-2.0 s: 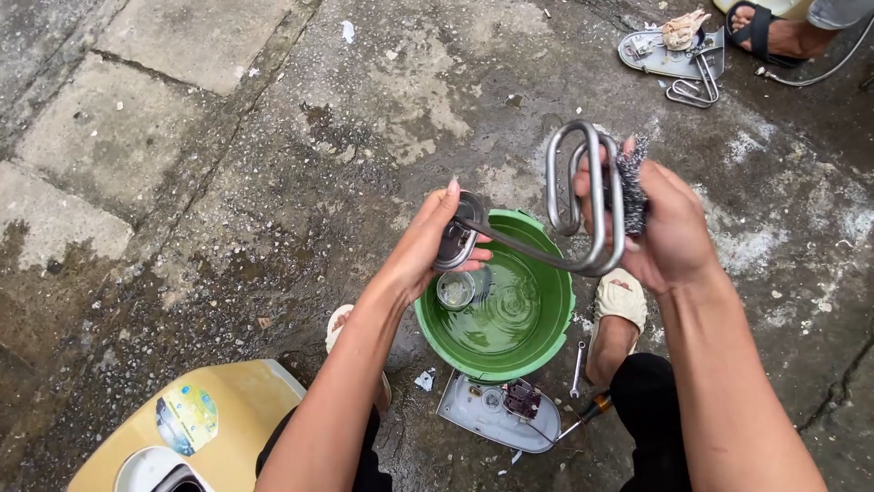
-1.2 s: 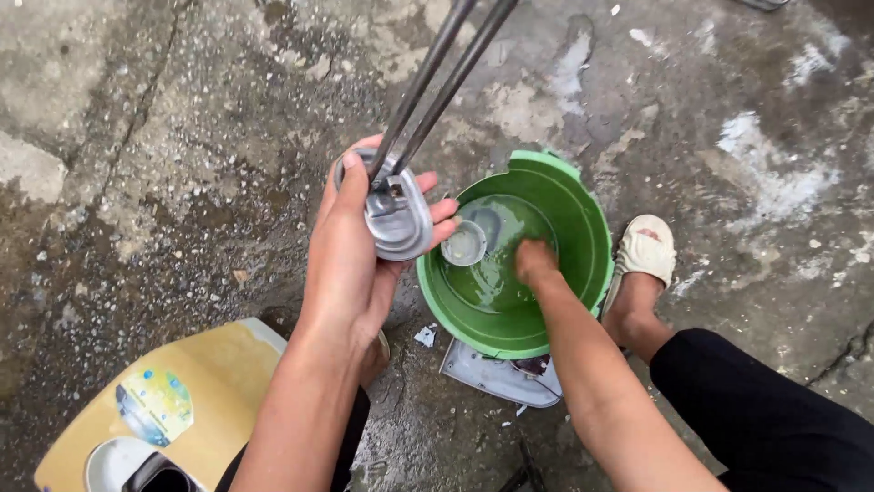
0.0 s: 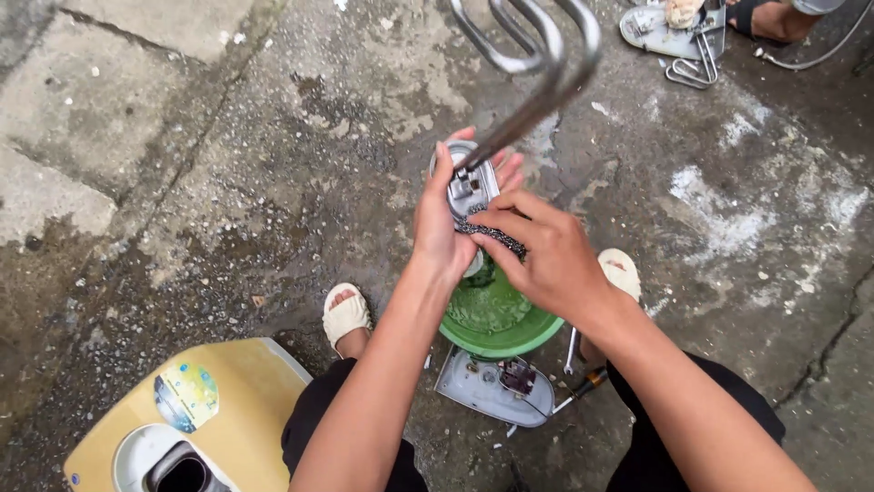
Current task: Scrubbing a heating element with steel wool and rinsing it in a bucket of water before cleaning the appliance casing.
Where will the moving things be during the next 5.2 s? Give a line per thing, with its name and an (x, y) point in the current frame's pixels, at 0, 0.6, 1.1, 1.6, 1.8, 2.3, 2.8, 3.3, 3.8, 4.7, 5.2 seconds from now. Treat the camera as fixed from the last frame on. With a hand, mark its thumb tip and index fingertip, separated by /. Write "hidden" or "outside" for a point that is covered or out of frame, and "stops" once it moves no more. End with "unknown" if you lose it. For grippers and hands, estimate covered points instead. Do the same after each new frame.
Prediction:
looped metal heating element with oval flange: (526, 109) (508, 96) (506, 103) (508, 102) (496, 100) (508, 108) (501, 100) (498, 102) (481, 95) (474, 124) (557, 190)
steel wool scrubber: (492, 235) (492, 189) (469, 198) (482, 181) (486, 188) (489, 167) (480, 178) (482, 174) (484, 161) (535, 167) (524, 171)
left hand: (438, 145)/(470, 132) (420, 142)/(447, 118) (412, 144)/(453, 125) (415, 141)/(442, 122) (416, 139)/(467, 122) (415, 138)/(449, 117) (410, 137)/(466, 119) (412, 133)/(460, 113) (415, 134)/(447, 113) (451, 160)/(468, 159) (462, 152)/(481, 167)
right hand: (477, 235)/(470, 222) (484, 198)/(477, 183) (463, 230)/(444, 207) (478, 207)/(462, 185) (472, 212)/(453, 192) (494, 191)/(477, 165) (462, 206)/(448, 189) (475, 194)/(458, 184) (472, 187)/(458, 144) (522, 164)/(518, 143) (497, 202)/(498, 173)

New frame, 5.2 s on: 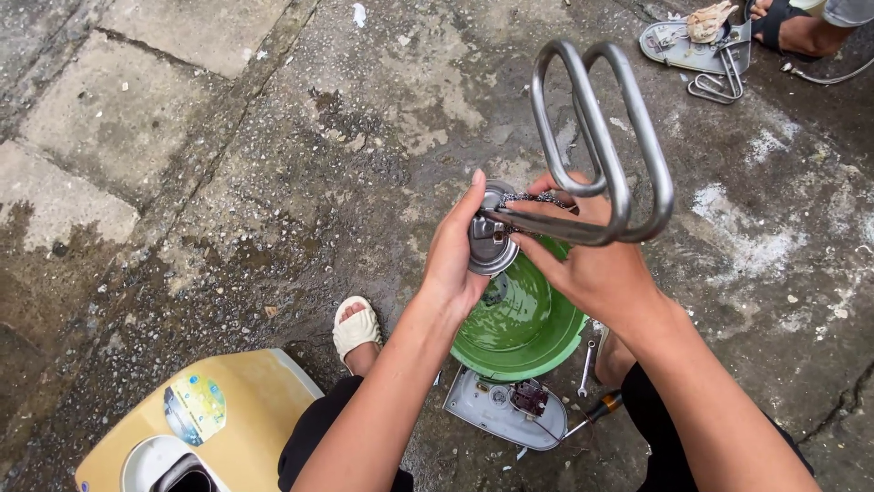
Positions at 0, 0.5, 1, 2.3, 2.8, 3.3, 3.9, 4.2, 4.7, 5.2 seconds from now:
looped metal heating element with oval flange: (580, 219) (554, 194) (543, 173) (540, 178) (519, 172) (559, 171) (590, 164) (667, 135) (656, 132) (611, 134)
steel wool scrubber: (546, 201) (533, 244) (532, 263) (542, 252) (562, 222) (576, 239) (590, 227) (630, 206) (611, 206) (609, 205)
left hand: (481, 178)/(500, 192) (477, 174)/(492, 196) (481, 178)/(499, 198) (491, 196)/(509, 212) (503, 198)/(532, 230) (540, 178)/(544, 214) (491, 176)/(513, 209) (501, 222)/(482, 200) (486, 175)/(513, 170) (502, 185)/(507, 171)
right hand: (517, 232)/(518, 202) (508, 240)/(514, 232) (509, 263)/(513, 252) (507, 242)/(513, 234) (535, 224)/(534, 205) (541, 247)/(535, 230) (556, 224)/(557, 218) (589, 190)/(597, 193) (578, 195)/(588, 197) (581, 195)/(588, 197)

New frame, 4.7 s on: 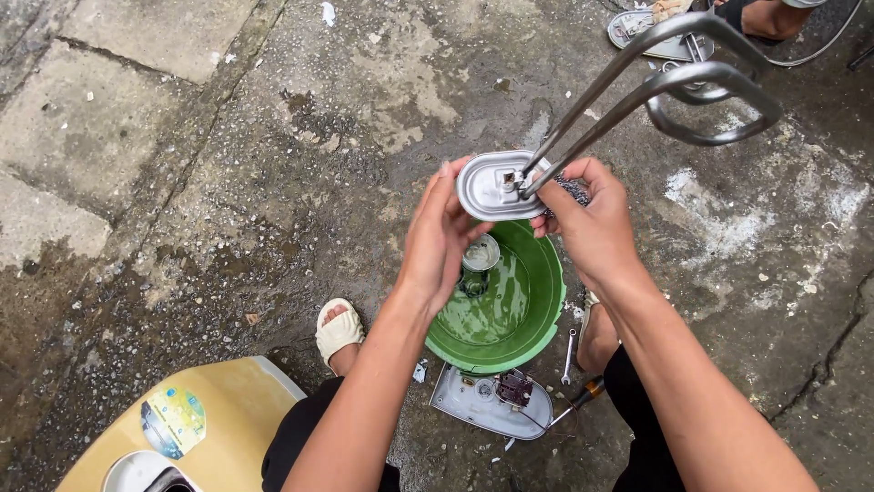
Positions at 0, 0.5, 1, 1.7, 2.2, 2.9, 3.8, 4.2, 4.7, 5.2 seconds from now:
looped metal heating element with oval flange: (608, 116) (566, 120) (562, 106) (572, 110) (557, 116) (525, 123) (539, 155) (539, 158) (524, 157) (521, 148)
steel wool scrubber: (571, 191) (569, 190) (565, 188) (574, 187) (561, 193) (524, 203) (512, 214) (511, 211) (495, 226) (504, 216)
left hand: (446, 167)/(475, 160) (463, 176)/(469, 161) (482, 208)/(477, 189) (330, 128)/(322, 139) (422, 163)/(438, 158) (432, 174)/(456, 164) (438, 184)/(467, 182) (439, 184)/(468, 183) (420, 166)/(452, 163) (428, 173)/(457, 165)
right hand: (539, 182)/(549, 184) (541, 182)/(549, 184) (538, 179)/(547, 179) (548, 178)/(557, 178) (530, 188)/(541, 188) (502, 205)/(498, 165) (489, 207)/(489, 202) (485, 207)/(488, 203) (474, 223)/(469, 215) (484, 212)/(487, 210)

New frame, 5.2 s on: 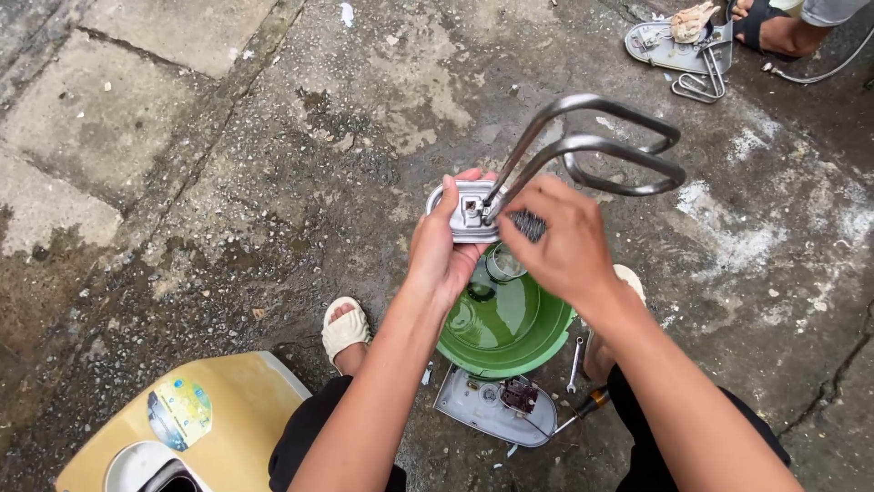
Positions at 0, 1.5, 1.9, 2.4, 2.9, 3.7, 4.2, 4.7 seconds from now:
looped metal heating element with oval flange: (544, 157) (546, 197) (509, 248) (510, 250) (465, 241) (545, 259) (569, 253) (564, 243)
steel wool scrubber: (524, 225) hidden (550, 215) (549, 203) (514, 222) (513, 204) (524, 193) hidden
left hand: (449, 179)/(478, 172) (461, 200)/(469, 203) (467, 182)/(477, 188) (496, 190)/(500, 209) (478, 182)/(483, 194) (480, 197)/(502, 219) (497, 183)/(517, 218) (494, 181)/(512, 210)
right hand: (504, 221)/(507, 219) (578, 163)/(554, 170) (527, 217)/(533, 178) (518, 191)/(542, 181) (518, 236)/(509, 183) (514, 227)/(517, 213) (527, 210)/(533, 198) (543, 213)/(533, 212)

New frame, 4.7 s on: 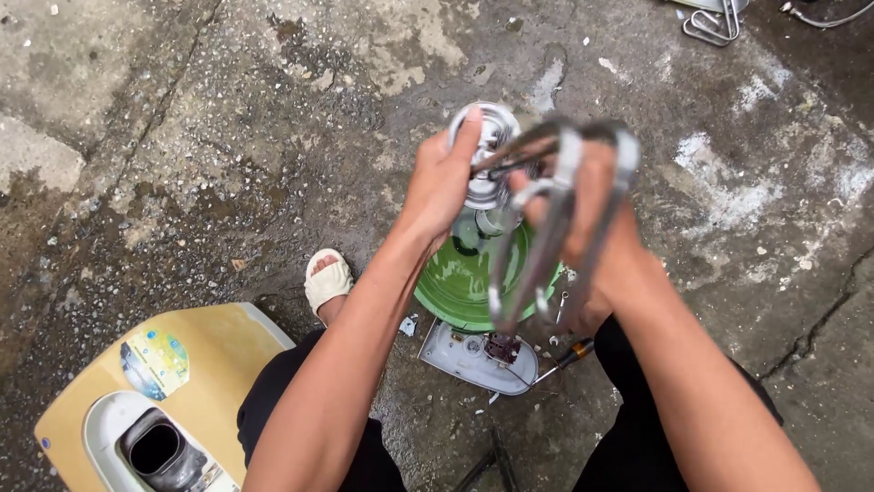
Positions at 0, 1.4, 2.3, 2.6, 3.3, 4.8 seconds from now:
looped metal heating element with oval flange: (553, 184) (503, 287) (472, 261) (479, 263) (487, 266) outside
steel wool scrubber: hidden (513, 178) (626, 224) (618, 228) (603, 220) (471, 146)
left hand: (478, 112)/(499, 147) (468, 105)/(479, 180) (441, 235)/(430, 214) (439, 236)/(440, 232) (443, 247)/(444, 217) (418, 118)/(402, 108)
right hand: (531, 149)/(521, 149) (510, 176)/(501, 146) (617, 234)/(616, 205) (614, 244)/(616, 215) (602, 240)/(599, 183) (466, 152)/(456, 108)

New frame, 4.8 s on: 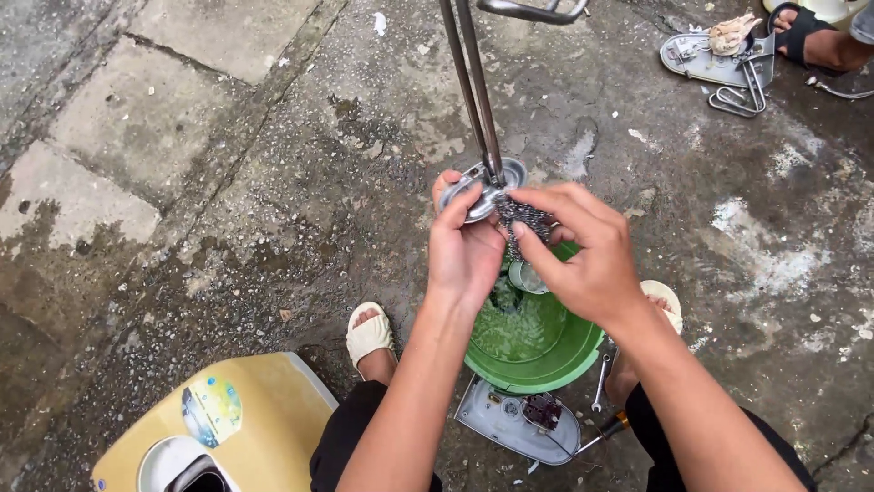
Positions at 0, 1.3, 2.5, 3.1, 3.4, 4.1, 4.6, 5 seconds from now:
looped metal heating element with oval flange: (478, 89) (534, 131) (627, 166) (625, 167) (625, 172) (639, 186) (648, 189) (630, 176)
steel wool scrubber: (523, 221) (561, 215) (547, 220) (549, 212) (564, 209) (554, 220) (553, 221) (560, 209)
left hand: (470, 192)/(455, 183) (517, 202)/(474, 157) (503, 186)/(474, 152) (496, 188)/(470, 155) (502, 189)/(476, 153) (489, 186)/(463, 150) (495, 184)/(469, 146) (501, 184)/(472, 137)
right hand: (518, 226)/(511, 190) (552, 196)/(542, 168) (540, 189)/(525, 181) (513, 212)/(519, 186) (529, 198)/(527, 180) (517, 200)/(523, 191) (526, 197)/(528, 191) (523, 197)/(526, 181)

